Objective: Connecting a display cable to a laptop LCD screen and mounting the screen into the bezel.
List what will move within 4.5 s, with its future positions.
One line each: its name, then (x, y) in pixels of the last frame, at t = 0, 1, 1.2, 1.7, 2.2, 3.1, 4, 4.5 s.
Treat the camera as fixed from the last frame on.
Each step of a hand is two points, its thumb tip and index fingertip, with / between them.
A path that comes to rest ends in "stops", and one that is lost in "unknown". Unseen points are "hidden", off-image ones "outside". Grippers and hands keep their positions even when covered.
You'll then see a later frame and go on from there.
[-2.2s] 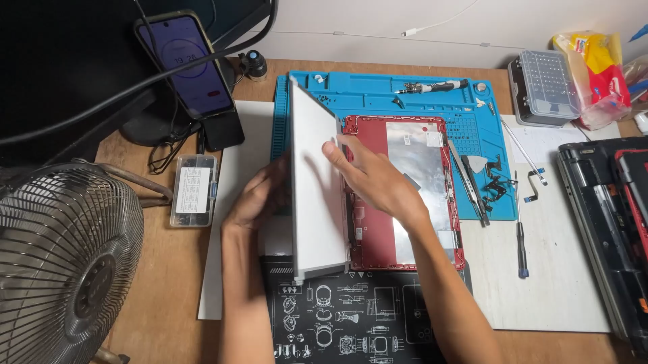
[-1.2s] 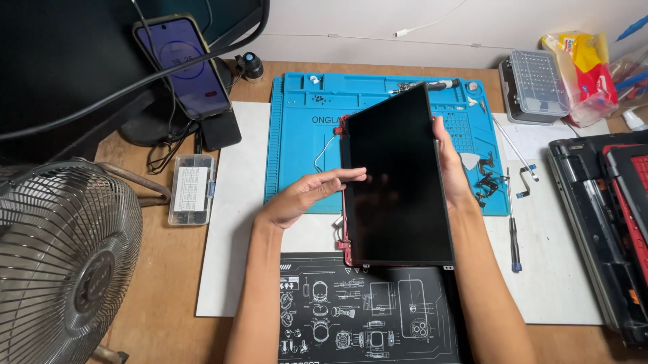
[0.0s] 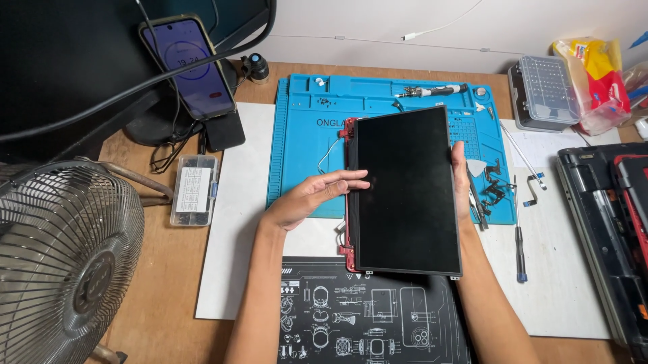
left hand: (346, 184)/(366, 172) (328, 159)/(338, 157) (333, 164)/(341, 158) (347, 179)/(353, 169) (350, 191)/(353, 173) stops
right hand: (459, 142)/(415, 138) (461, 155)/(442, 154) (461, 155)/(442, 155) (452, 152)/(431, 154) (454, 152)/(433, 153) (456, 151)/(435, 155) (459, 149)/(437, 149) (463, 152)/(444, 150)

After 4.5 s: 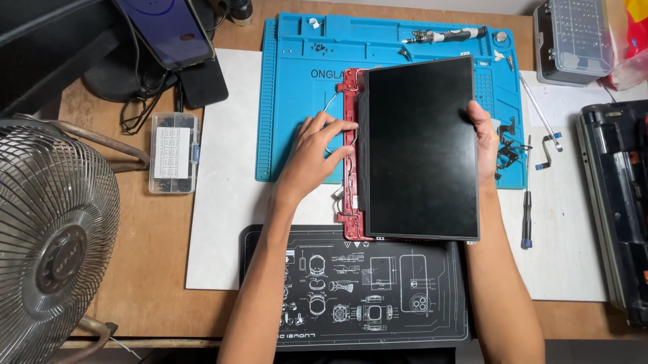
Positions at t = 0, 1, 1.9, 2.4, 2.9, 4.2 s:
laptop LCD panel: (419, 151) (414, 152) (412, 153) (414, 153) (413, 154) (406, 157)
right hand: (477, 107)/(455, 105) (461, 109)/(439, 110) (460, 111)/(440, 112) (458, 108)/(439, 110) (456, 110)/(439, 113) (438, 133)/(460, 117)

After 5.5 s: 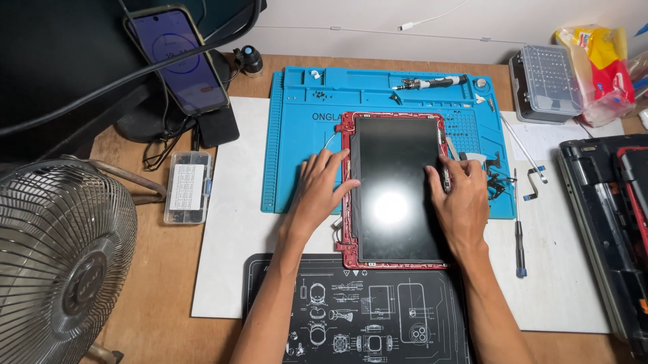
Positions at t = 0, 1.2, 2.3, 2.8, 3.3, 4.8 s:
left hand: (358, 181)/(349, 155) (357, 179)/(350, 156) (363, 181)/(358, 159) (374, 212)/(367, 164) (338, 162)/(340, 145) (325, 160)/(326, 148)
right hand: (430, 169)/(441, 159) (429, 168)/(439, 158) (416, 167)/(425, 152) (409, 173)/(429, 151) (425, 165)/(436, 151) (457, 160)/(457, 152)

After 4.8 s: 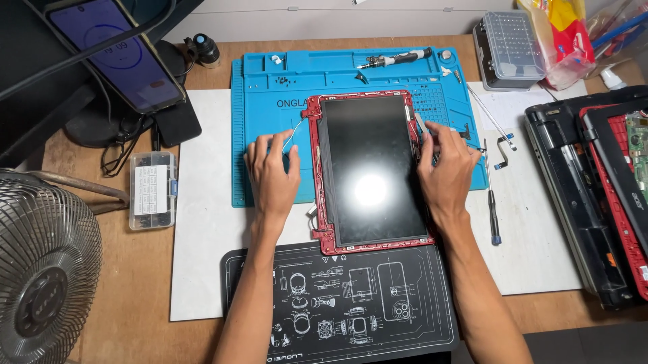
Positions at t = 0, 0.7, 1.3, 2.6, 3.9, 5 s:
laptop LCD panel: (373, 170) (373, 170) (370, 173) (384, 199) (318, 145) (326, 146)
red laptop lid: (319, 174) (323, 176) (370, 177) (384, 202) (317, 148) (326, 149)
left hand: (292, 148)/(292, 135) (315, 114)/(316, 105) (359, 89)/(346, 93) (340, 119)/(337, 123) (246, 139)/(237, 137) (258, 161)/(258, 143)
right hand: (425, 135)/(425, 126) (439, 231)/(429, 212) (425, 270)/(410, 251) (451, 243)/(458, 234) (390, 128)/(396, 111) (462, 161)/(469, 156)

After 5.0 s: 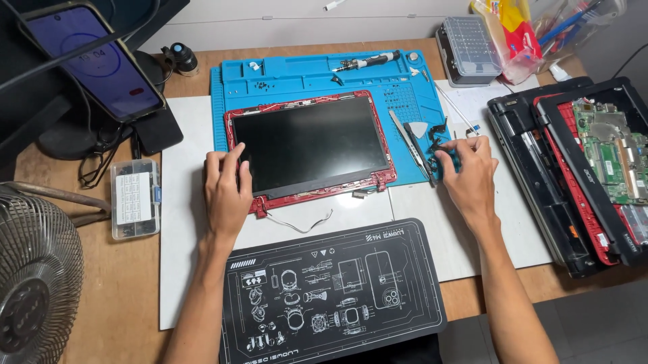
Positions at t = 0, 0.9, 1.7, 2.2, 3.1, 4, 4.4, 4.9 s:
metal laptop hinge: (439, 155) (276, 183) (256, 193) (262, 198) (252, 231) stops
metal tweezers: (407, 140) (407, 140) (407, 140) (407, 140) (407, 140) (404, 134) (365, 126) (299, 197)
left hand: (244, 164)/(243, 147) (252, 170)/(258, 158) (223, 168)/(225, 162) (235, 186)/(235, 173) (238, 189)/(238, 175) (235, 187)/(237, 171) stops
right hand: (437, 154)/(443, 148) (280, 184)/(279, 178) (266, 206)/(261, 206) (270, 211)/(266, 210) (255, 244)/(257, 242) (420, 155)/(422, 140) (338, 152)/(340, 134) (273, 204)/(277, 193)

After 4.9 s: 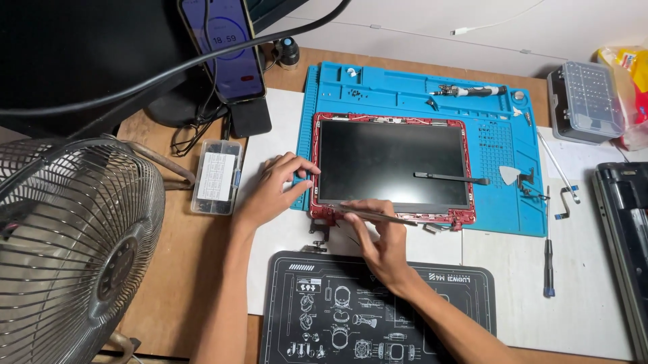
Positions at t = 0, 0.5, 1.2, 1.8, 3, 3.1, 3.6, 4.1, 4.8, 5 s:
metal tweezers: (377, 215) (362, 231) (356, 233) (355, 231) (357, 234) (356, 234) (354, 231) (355, 230) (357, 227) (360, 223)
left hand: (311, 184)/(318, 174) (311, 184)/(316, 174) (312, 187)/(317, 175) (309, 185)/(314, 173) (309, 188)/(312, 187) (310, 190)/(311, 188) stops
right hand: (348, 216)/(354, 205) (338, 225)/(344, 221) (332, 225)/(335, 222) (332, 221)/(336, 218) (334, 222)/(341, 223) (334, 222)/(342, 224) (332, 220)/(337, 220) (332, 221)/(337, 221) (334, 219)/(340, 221) (333, 213)/(338, 215)

